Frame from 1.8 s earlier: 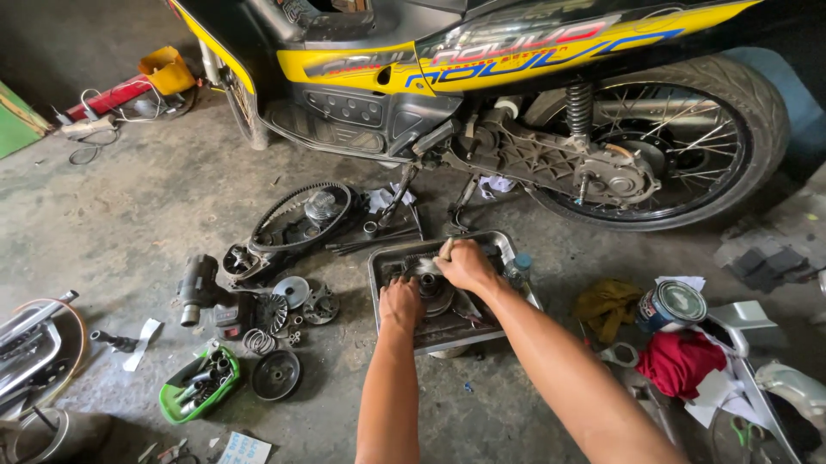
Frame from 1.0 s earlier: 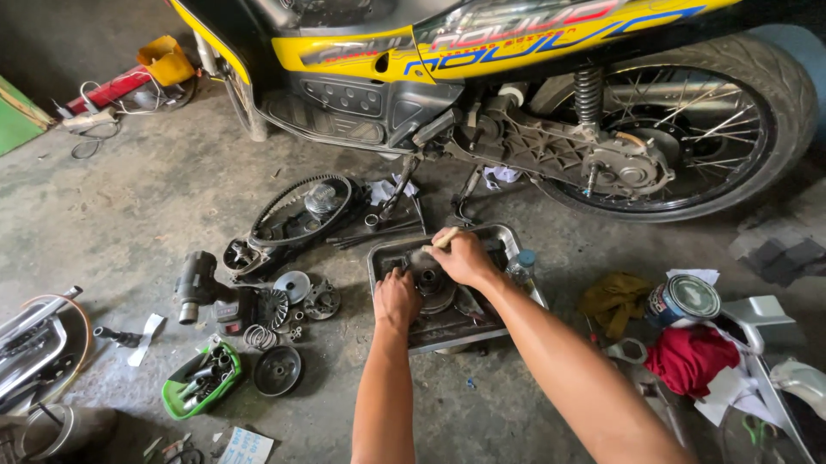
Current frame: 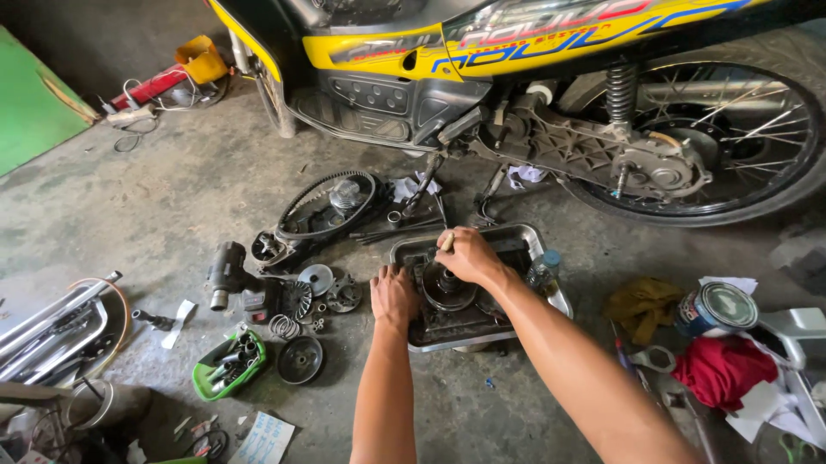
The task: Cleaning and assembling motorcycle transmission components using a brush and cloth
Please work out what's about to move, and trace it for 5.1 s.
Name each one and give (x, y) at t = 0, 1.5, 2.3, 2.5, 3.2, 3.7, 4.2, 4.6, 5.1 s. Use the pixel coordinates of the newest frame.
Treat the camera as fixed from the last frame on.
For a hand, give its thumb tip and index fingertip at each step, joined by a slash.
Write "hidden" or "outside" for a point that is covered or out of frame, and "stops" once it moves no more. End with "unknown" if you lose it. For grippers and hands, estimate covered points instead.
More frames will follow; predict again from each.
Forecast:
right hand: (439, 251)/(437, 249) (437, 244)/(443, 237) (440, 250)/(441, 245) (449, 236)/(452, 235) (435, 246)/(442, 242) (440, 245)/(449, 241) (434, 251)/(438, 247) (443, 245)/(448, 240) (436, 249)/(440, 235)

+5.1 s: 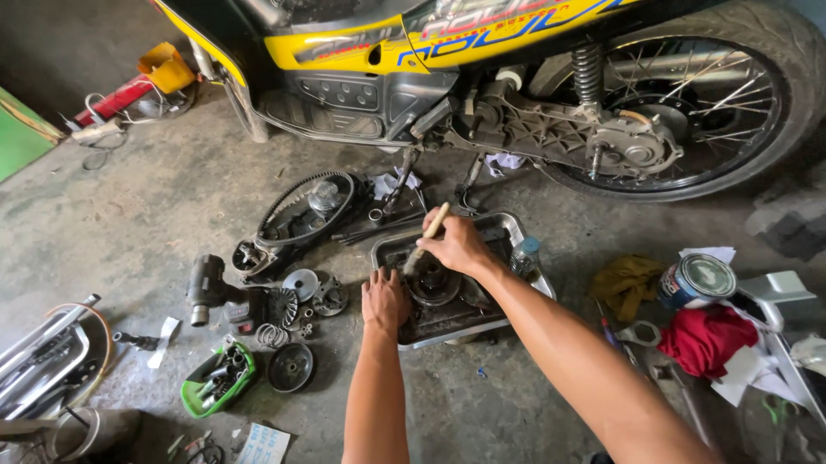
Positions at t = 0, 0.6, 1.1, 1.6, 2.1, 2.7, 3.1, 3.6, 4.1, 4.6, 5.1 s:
right hand: (417, 245)/(421, 231) (419, 249)/(413, 245) (428, 249)/(427, 238) (418, 244)/(422, 235) (416, 246)/(422, 240) (408, 247)/(411, 242) (434, 239)/(438, 232) (421, 244)/(427, 239) (413, 251)/(416, 246) (425, 237)/(430, 236) (429, 244)/(429, 238)

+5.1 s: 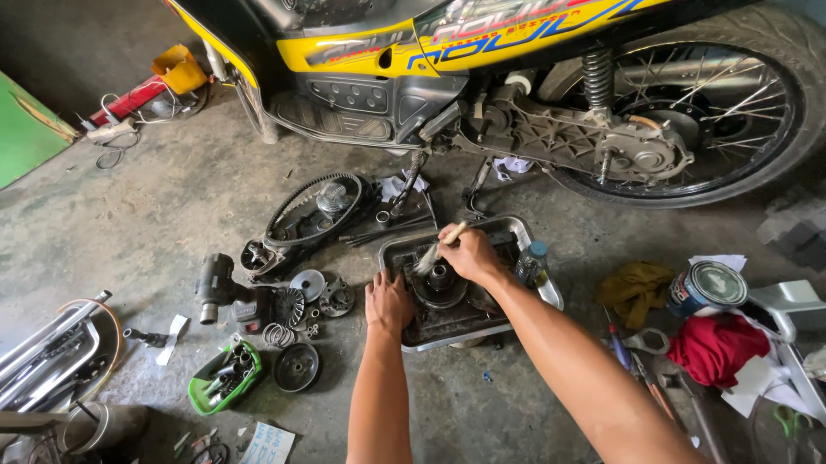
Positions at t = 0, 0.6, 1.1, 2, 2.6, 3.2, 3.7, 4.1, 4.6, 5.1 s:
right hand: (437, 248)/(438, 241) (447, 245)/(450, 237) (450, 242)/(456, 236) (445, 243)/(453, 240) (441, 239)/(451, 236) (443, 241)/(449, 234) (439, 244)/(443, 237) (436, 242)/(442, 234) (438, 242)/(438, 233) (441, 232)/(445, 236)

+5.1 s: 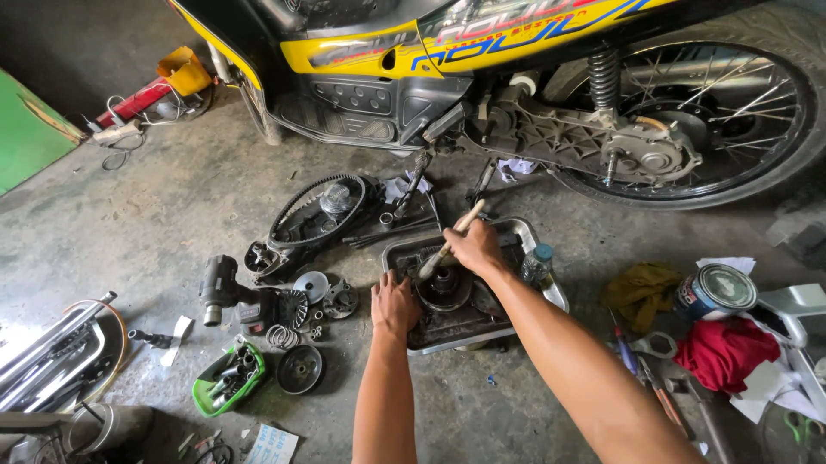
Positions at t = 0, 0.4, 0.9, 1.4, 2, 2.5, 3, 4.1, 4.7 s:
wooden-handled paintbrush: (450, 240) (460, 240) (452, 241) (446, 240) (437, 238) (449, 236) (446, 242) (440, 238) (429, 256)
right hand: (446, 234)/(450, 237) (461, 231)/(470, 235) (450, 238)/(458, 242) (441, 234)/(451, 234) (430, 242)/(439, 240) (440, 230)/(453, 221) (442, 250)/(448, 237) (430, 246)/(437, 235) (420, 256)/(421, 253)

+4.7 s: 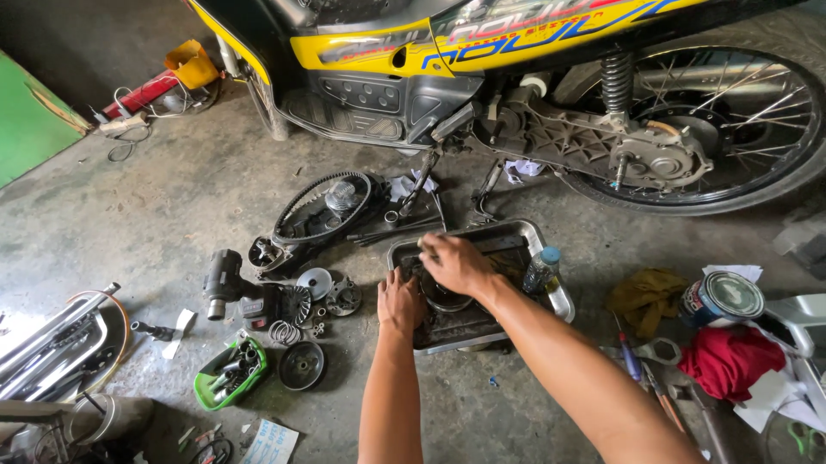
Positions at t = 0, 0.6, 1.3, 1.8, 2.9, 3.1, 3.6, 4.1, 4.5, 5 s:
wooden-handled paintbrush: (432, 254) (420, 259) (435, 240) (441, 236) (452, 231) (445, 240) (454, 240) (449, 233) (442, 238) (456, 241)
left hand: (421, 297)/(416, 282) (409, 298)/(403, 284) (412, 290)/(410, 281) (414, 294)/(410, 283) (410, 288)/(412, 285) (406, 288)/(411, 285) (417, 296)/(411, 284) stops
right hand: (423, 254)/(425, 252) (430, 261)/(412, 243) (435, 250)/(439, 243) (434, 243)/(439, 239) (442, 240)/(447, 237) (440, 249)/(440, 242) (452, 254)/(459, 249) (444, 243)/(449, 239) (436, 246)/(435, 238) (458, 255)/(462, 256)

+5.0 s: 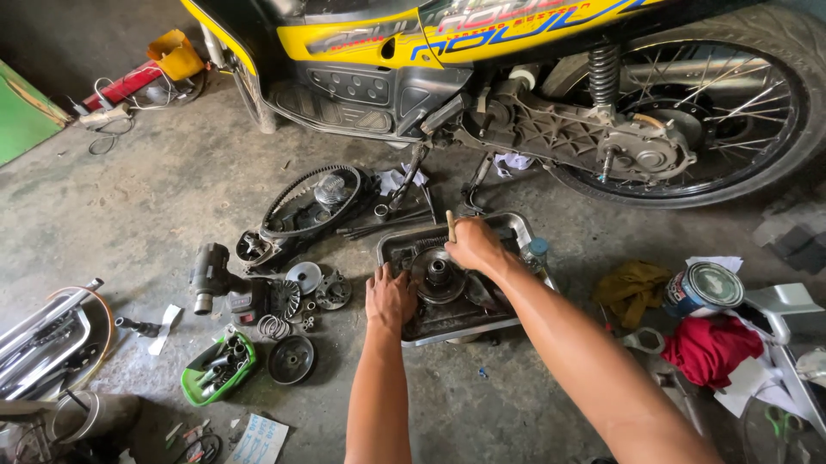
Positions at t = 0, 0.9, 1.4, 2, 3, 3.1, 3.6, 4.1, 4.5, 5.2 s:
wooden-handled paintbrush: (452, 233) (440, 233) (445, 234) (450, 236) (428, 237) (428, 241) (430, 241) (444, 227) (431, 239) (442, 220)
right hand: (453, 247)/(457, 248) (434, 237)/(433, 230) (440, 234)/(449, 244) (447, 246)/(457, 247) (428, 246)/(430, 238) (427, 248)/(429, 241) (435, 256)/(441, 251) (439, 239)/(445, 235) (424, 247)/(424, 243) (445, 240)/(450, 239)

